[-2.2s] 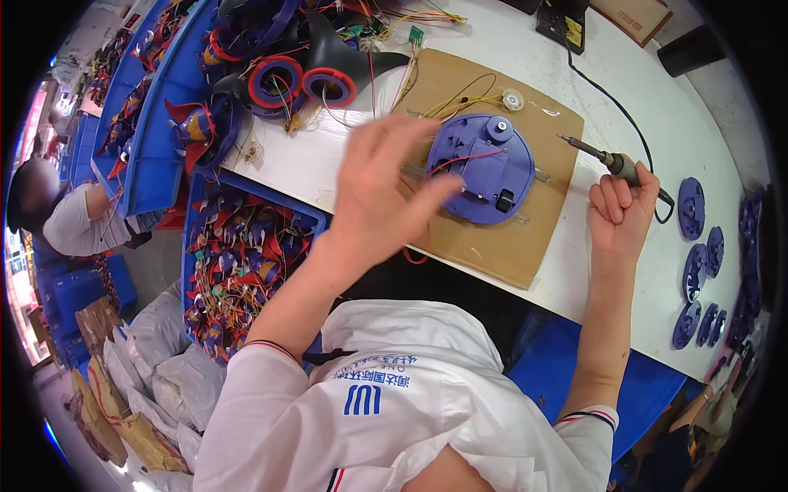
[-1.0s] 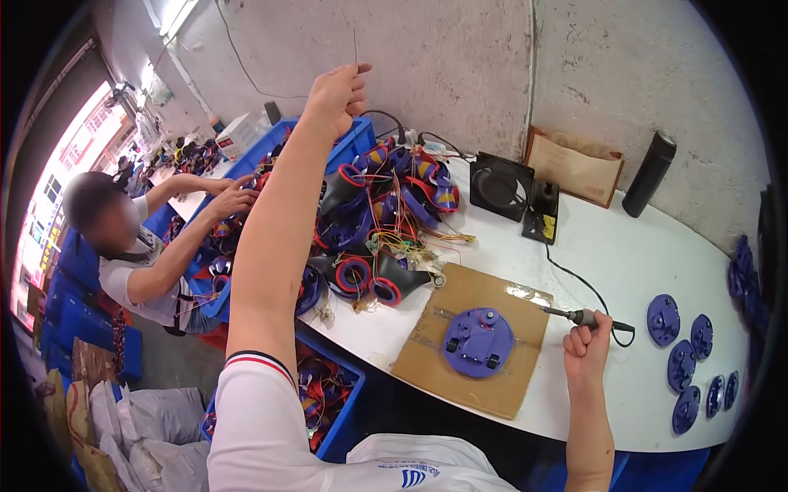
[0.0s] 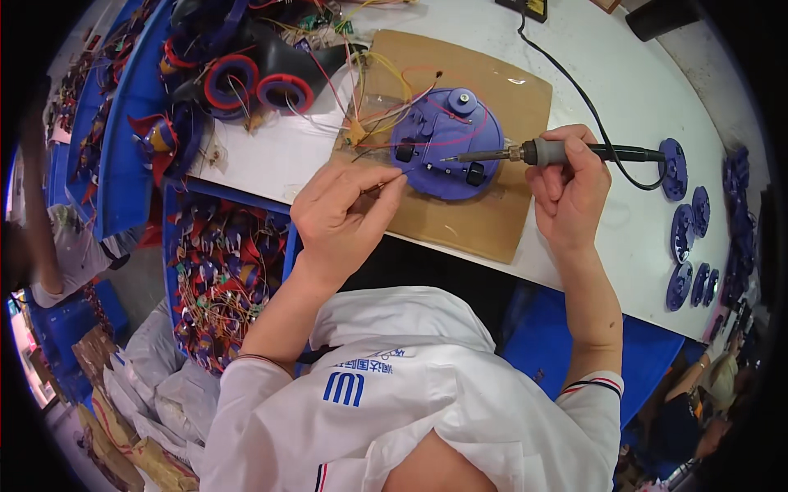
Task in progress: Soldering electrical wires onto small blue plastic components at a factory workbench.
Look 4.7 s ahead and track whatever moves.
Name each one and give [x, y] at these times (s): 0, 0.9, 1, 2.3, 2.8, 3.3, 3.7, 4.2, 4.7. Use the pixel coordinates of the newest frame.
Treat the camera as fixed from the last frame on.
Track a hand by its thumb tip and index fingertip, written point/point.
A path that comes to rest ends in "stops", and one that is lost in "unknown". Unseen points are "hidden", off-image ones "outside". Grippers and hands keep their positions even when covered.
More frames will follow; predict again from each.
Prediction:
soldering iron: [545, 151] [556, 144] [558, 144] hidden [529, 157] [544, 151] [574, 143] [619, 136] [615, 136]
round blue plastic base: [448, 144] [448, 144] [448, 144] [448, 144] [448, 144] [448, 144] [448, 144] [467, 144] [389, 79]
left hand: [389, 186]/[393, 172] [354, 210]/[349, 206] [356, 216]/[350, 214] [408, 186]/[406, 187] [410, 183]/[408, 184] unknown

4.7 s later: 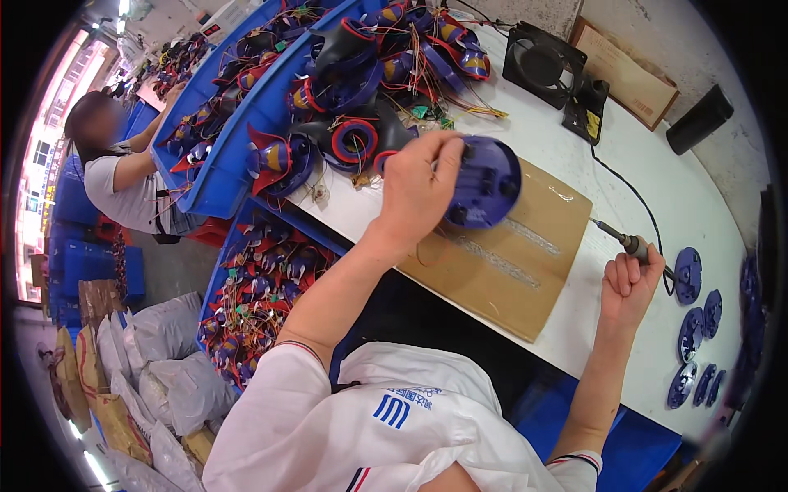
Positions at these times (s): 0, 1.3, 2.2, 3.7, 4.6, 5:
round blue plastic base: [478, 182] [510, 217] hidden hidden hidden hidden
black and red toy body with wires: [394, 143] [389, 109] outside [337, 42] stops
left hand: [464, 168]/[466, 152] [458, 139]/[351, 85] outside [369, 158]/[284, 145] [246, 166]/[201, 161] [230, 170]/[200, 154]

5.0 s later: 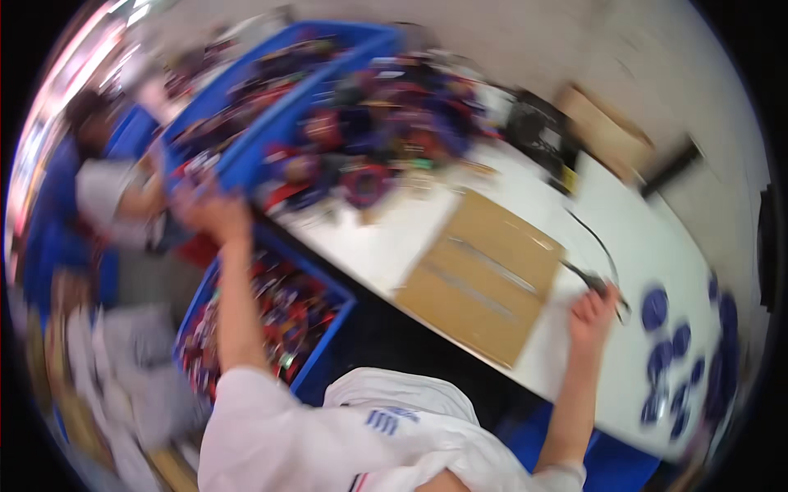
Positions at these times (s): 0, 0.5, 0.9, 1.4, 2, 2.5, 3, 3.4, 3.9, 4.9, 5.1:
soldering iron: [596, 284] [577, 273] [579, 277] [590, 280] [589, 281] [591, 276] [591, 278] [580, 260] [578, 251] [567, 244] [570, 243]
round blue plastic base: [678, 401] [678, 401] [678, 401] [678, 401] [678, 401] [678, 401] [678, 401] [678, 401] [681, 401] [661, 376] [656, 368]
round blue plastic base: [697, 370] [697, 370] [697, 370] [697, 370] [697, 370] [697, 370] [697, 370] [697, 370] [697, 370] [679, 356] [674, 347]
round blue plastic base: [680, 422] [680, 422] [680, 422] [680, 422] [680, 422] [680, 422] [680, 422] [680, 422] [680, 422] [670, 401] [663, 394]
round blue plastic base: [681, 341] [681, 341] [681, 341] [681, 341] [681, 341] [681, 341] [681, 341] [681, 341] [681, 341] [673, 318] [670, 311]
left hand: [233, 188]/[209, 167] [310, 168]/[264, 147] [326, 180]/[291, 153] [350, 197]/[280, 170] [346, 197]/[281, 173] [419, 228]/[388, 200] [563, 441]/[589, 424] [601, 432]/[633, 420] [662, 425]/[685, 407] [636, 403]/[667, 387] [634, 395]/[663, 377]
right hand: [607, 279]/[600, 284] [585, 274]/[577, 278] [584, 276]/[579, 282] [604, 278]/[596, 282] [604, 280]/[594, 281] [605, 274]/[600, 283] [606, 279]/[602, 285] [594, 259]/[583, 264] [578, 253]/[565, 257] [566, 244]/[559, 249] [572, 243]/[563, 248]

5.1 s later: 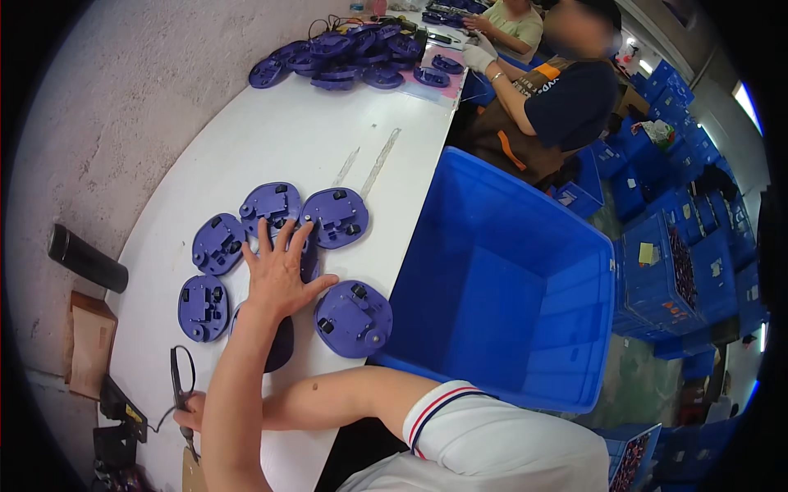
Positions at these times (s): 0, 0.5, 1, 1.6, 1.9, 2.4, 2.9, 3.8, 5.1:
soldering iron: [183, 412] [189, 411] [196, 378] [196, 365] [198, 362] [200, 362] [201, 371] [202, 371] [178, 382]
round blue plastic base: [353, 319] [368, 306] [352, 308] outside outside stops
round blue plastic base: [289, 256] [234, 292] stops
round blue plastic base: [271, 209] [227, 234] stops
round blue plastic base: [334, 218] [299, 265] stops
round blue plastic base: [219, 244] [184, 270] stops
left hand: [333, 277]/[310, 223] [390, 316]/[361, 262] [390, 330]/[334, 278] outside outside outside unknown
right hand: [182, 416]/[191, 414] [183, 405]/[188, 410] [188, 365]/[192, 375] [188, 353]/[191, 363] [190, 348]/[193, 358] [192, 348]/[194, 359] [190, 354]/[193, 366] [192, 356]/[194, 366] [169, 370]/[172, 381]

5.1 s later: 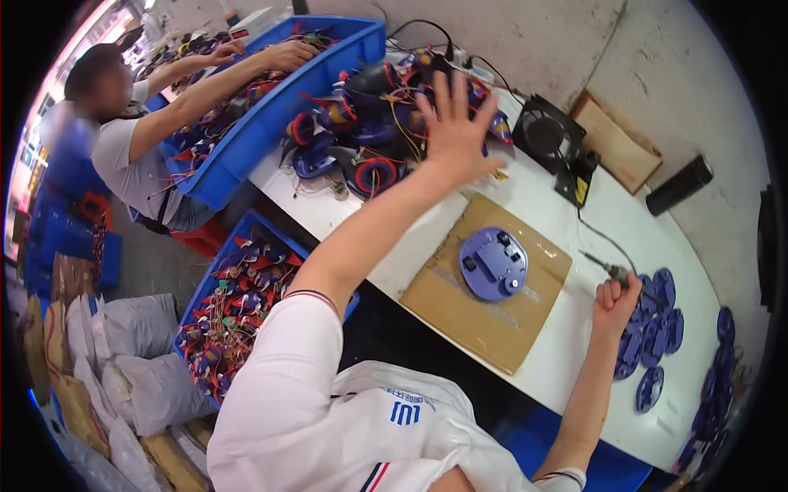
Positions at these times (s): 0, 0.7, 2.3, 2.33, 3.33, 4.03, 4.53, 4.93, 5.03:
soldering iron: [618, 274] [609, 281] [602, 270] [603, 271] [603, 278] [610, 272] stops
round blue plastic base: [492, 263] [492, 263] [489, 278] stops
left hand: [498, 155]/[493, 96] [476, 148]/[475, 125] [480, 306]/[498, 241] [478, 306]/[501, 241] [413, 191]/[370, 134] [267, 286]/[263, 286] [293, 326]/[279, 300] [281, 323]/[275, 298] [294, 324]/[296, 301]
right hand: [630, 273]/[622, 271] [623, 279]/[615, 276] [615, 269]/[605, 272] stops

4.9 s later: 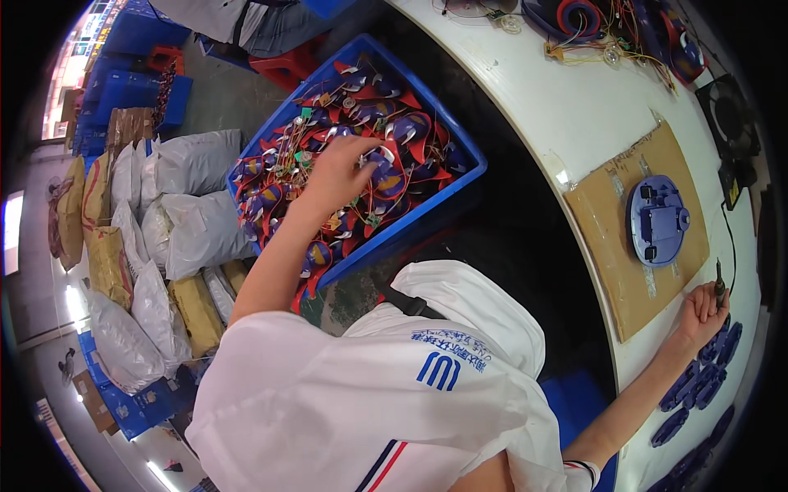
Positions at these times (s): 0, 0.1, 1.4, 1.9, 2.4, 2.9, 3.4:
soldering iron: [719, 289] [719, 288] [711, 278] [717, 287] [723, 296] [714, 296] [701, 280]
black and red toy body with wires: [385, 177] [390, 174] outside outside [607, 59] [583, 78] [583, 78]
left hand: [373, 170]/[375, 138] [390, 176]/[400, 148] [248, 3]/outside unknown
right hand: [725, 290]/[720, 289] [725, 291]/[719, 289] [719, 282]/[712, 276] [725, 291]/[719, 286] [731, 299]/[726, 293] [729, 298]/[724, 291] [718, 289]/[710, 273]

